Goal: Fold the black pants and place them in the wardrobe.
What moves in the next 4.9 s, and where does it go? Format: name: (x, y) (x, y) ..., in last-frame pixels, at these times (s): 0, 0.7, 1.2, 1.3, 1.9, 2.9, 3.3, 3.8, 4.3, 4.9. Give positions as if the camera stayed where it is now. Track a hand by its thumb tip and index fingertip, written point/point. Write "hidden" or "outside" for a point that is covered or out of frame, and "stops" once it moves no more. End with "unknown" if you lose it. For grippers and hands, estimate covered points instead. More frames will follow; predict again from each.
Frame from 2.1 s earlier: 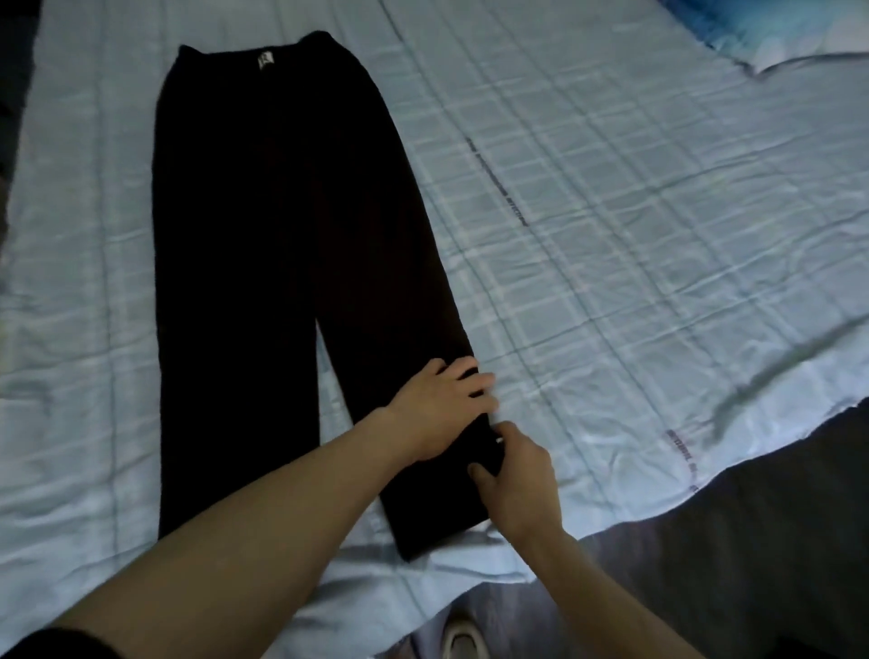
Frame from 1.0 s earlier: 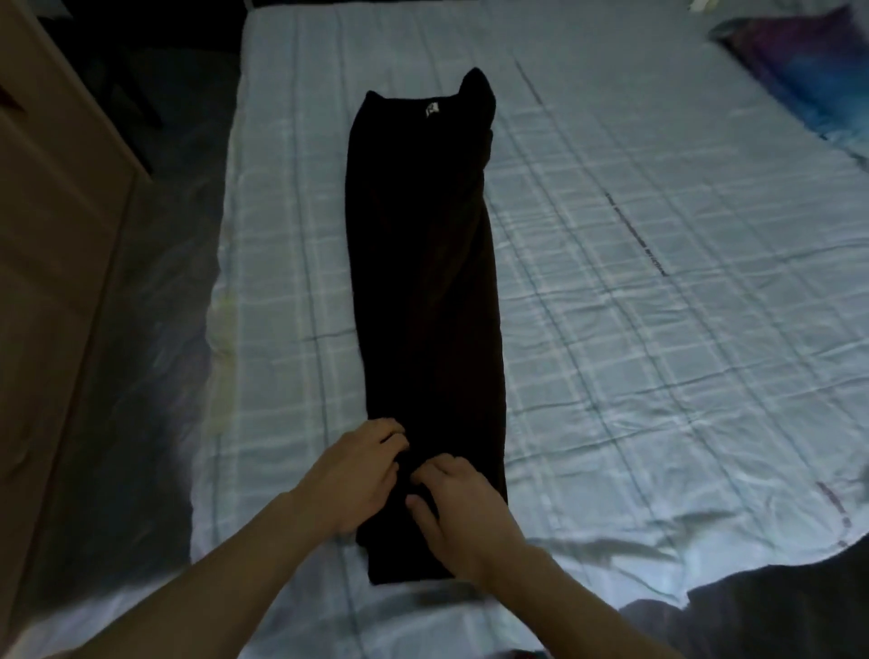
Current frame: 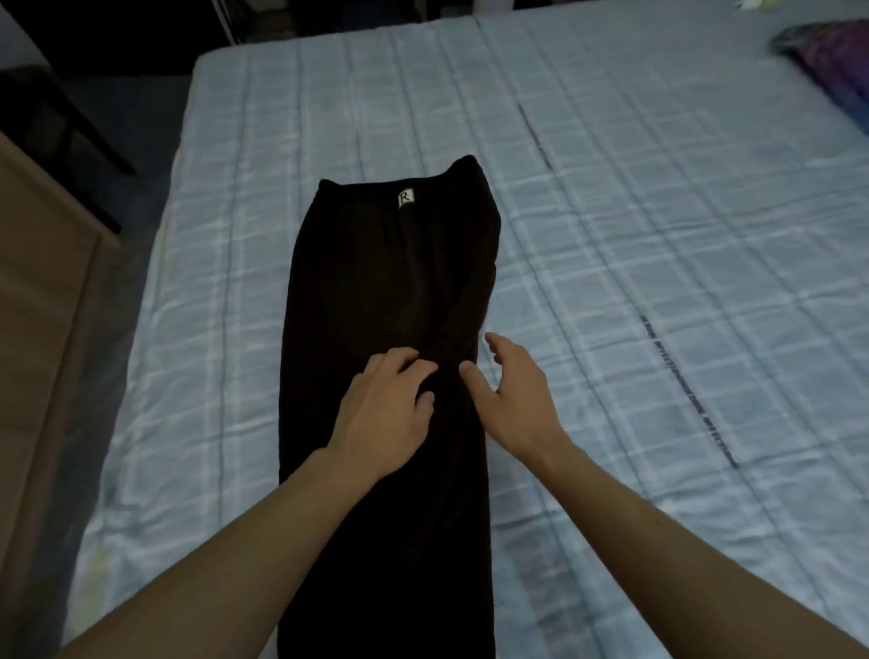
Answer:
black pants: (387, 435) (424, 397) (387, 419) (392, 418) (405, 406) (387, 455) (387, 521) (400, 582) (418, 641) (424, 628)
left hand: (433, 387)/(434, 351) (484, 207)/(479, 192) (315, 241)/(302, 231) (328, 221)/(305, 212) (335, 245)/(314, 235) (286, 379)/(243, 319) (297, 506)/(252, 440) outside outside outside
right hand: (465, 361)/(480, 332) (447, 258)/(449, 225) (343, 255)/(350, 226) (343, 268)/(350, 236) (386, 251)/(413, 215) (388, 339)/(408, 291) (399, 483)/(424, 377) outside outside outside/(377, 558)

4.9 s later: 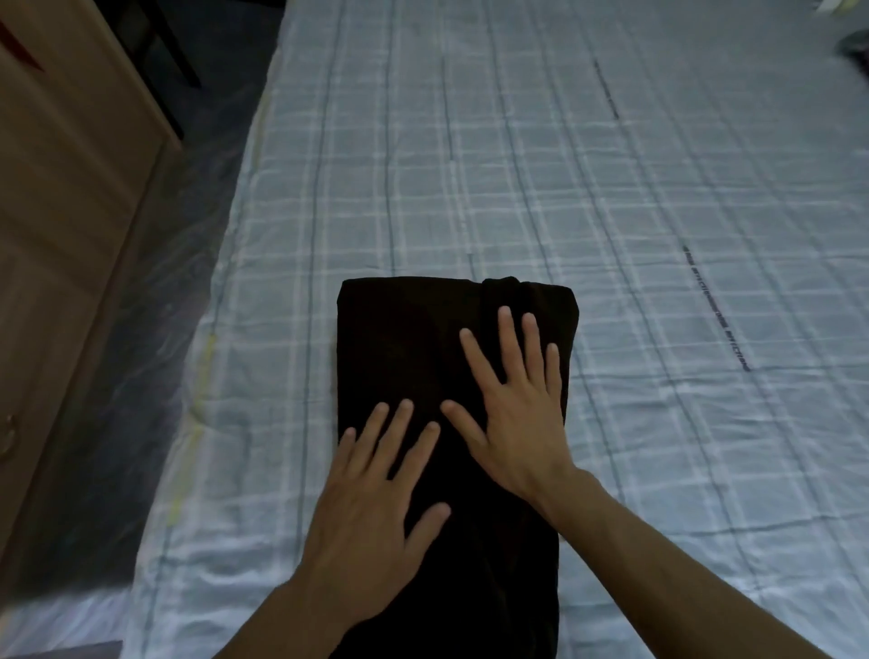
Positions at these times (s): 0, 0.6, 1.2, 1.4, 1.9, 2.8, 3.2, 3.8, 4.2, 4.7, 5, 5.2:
black pants: (451, 476) (451, 476) (451, 476) (451, 476) (451, 458) (457, 542) (451, 413) (444, 402) stops
left hand: (445, 498)/(431, 423) (444, 489)/(432, 417) outside/(430, 573) outside/(422, 640) outside/(423, 605) outside (418, 335)/(381, 301) (458, 399)/(440, 349) (446, 379)/(434, 334) (423, 409)/(367, 351) (441, 429)/(366, 345) (438, 420)/(396, 349)
right hand: (447, 396)/(471, 329) (461, 367)/(483, 318) outside/(453, 563) outside/(459, 589) outside/(456, 618) outside (525, 337)/(572, 294) (465, 362)/(472, 322) (458, 355)/(466, 320) (463, 392)/(501, 329) (454, 422)/(507, 339) (459, 412)/(506, 337)

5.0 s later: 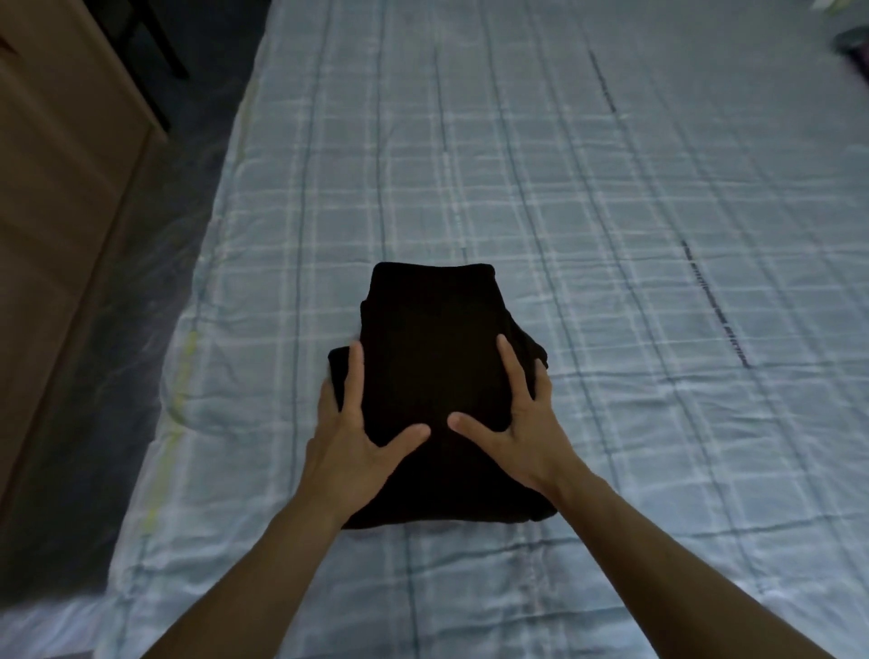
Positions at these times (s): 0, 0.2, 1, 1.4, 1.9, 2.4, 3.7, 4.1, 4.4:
black pants: (437, 397) (440, 397) (274, 553) outside hidden hidden outside outside outside
left hand: (434, 430)/(355, 341) (431, 420)/(387, 345) outside/(119, 569) unknown
right hand: (448, 422)/(504, 334) (453, 411)/(502, 332) (257, 651)/(290, 465) unknown

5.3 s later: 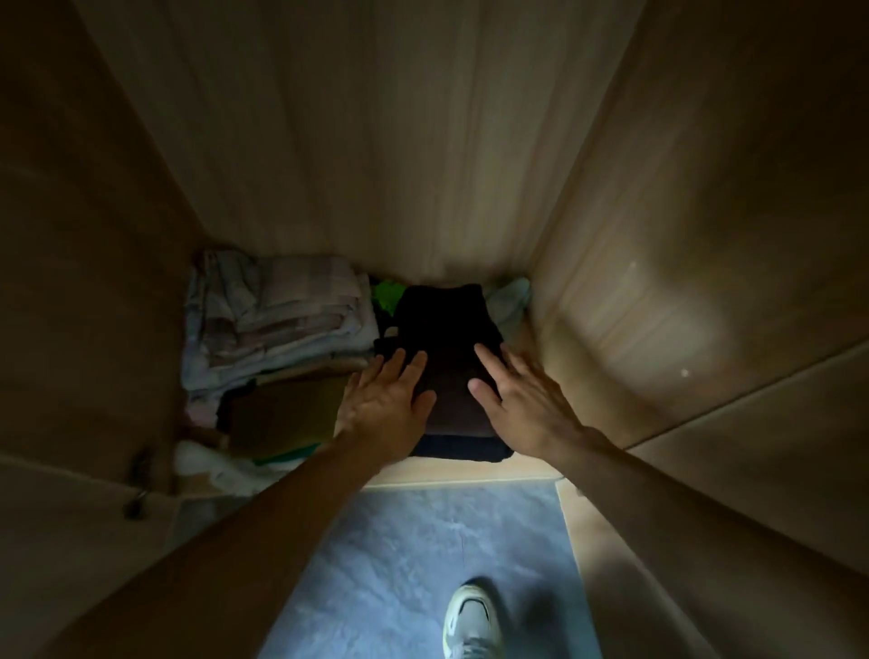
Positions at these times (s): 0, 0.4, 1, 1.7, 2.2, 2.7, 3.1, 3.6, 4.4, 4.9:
left hand: (429, 387)/(418, 344) (452, 392)/(407, 297) unknown
right hand: (473, 377)/(479, 339) (664, 381)/(626, 264) unknown

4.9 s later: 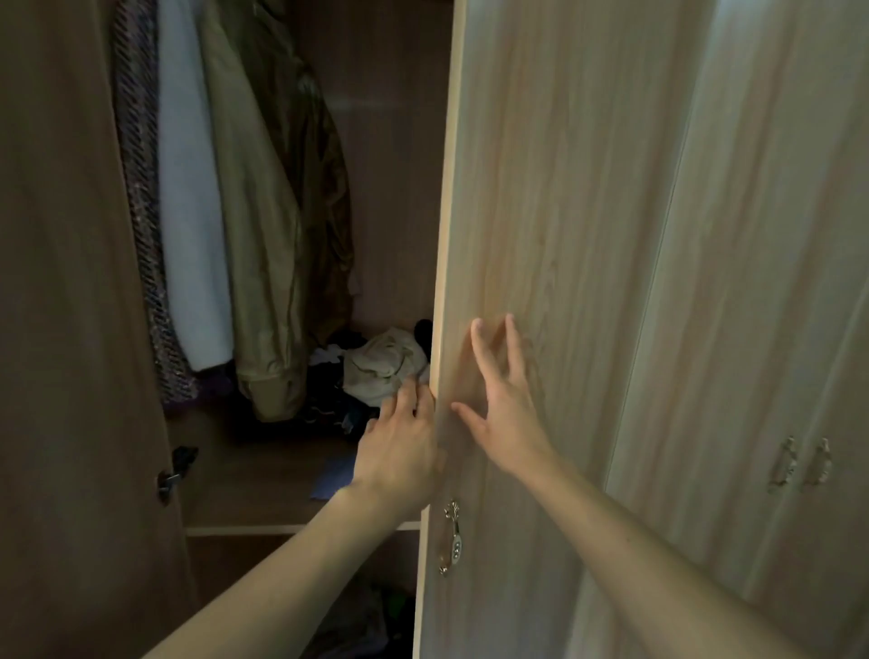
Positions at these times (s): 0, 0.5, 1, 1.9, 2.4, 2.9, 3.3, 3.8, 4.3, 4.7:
wooden wardrobe door: (550, 306) (533, 293) (534, 300) (522, 272) stops
wooden wardrobe door: (71, 353) (71, 353) (71, 353) (71, 353) (71, 353) (71, 353) outside (66, 256) (212, 277) (258, 265)
left hand: (439, 434)/(423, 375) (410, 403)/(405, 356) (408, 377)/(407, 343) (365, 406)/(356, 343) (205, 391)/(190, 309) outside outside outside (129, 358)/(157, 286) (300, 372)/(326, 301)
right hand: (453, 402)/(481, 317) (427, 380)/(458, 308) (432, 379)/(451, 317) (400, 353)/(418, 304) (249, 366)/(273, 298) outside outside (50, 469)/(66, 361) (258, 492)/(234, 378) (356, 444)/(346, 351)

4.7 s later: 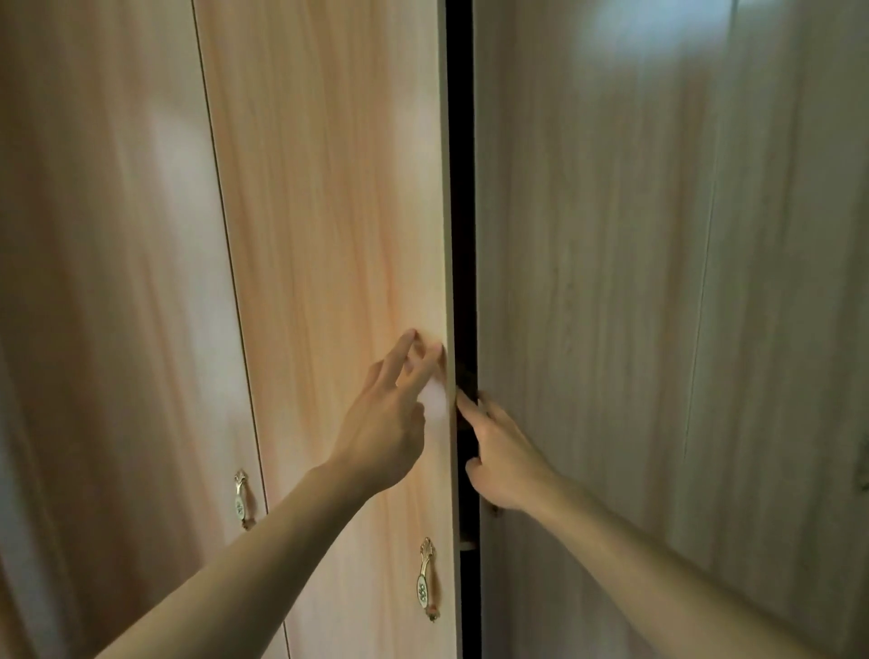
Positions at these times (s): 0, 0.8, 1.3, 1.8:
left hand: (421, 398)/(440, 339) (464, 402)/(467, 324) stops
right hand: (467, 456)/(451, 379) (478, 429)/(482, 362) (486, 404)/(494, 337) (492, 416)/(497, 339)

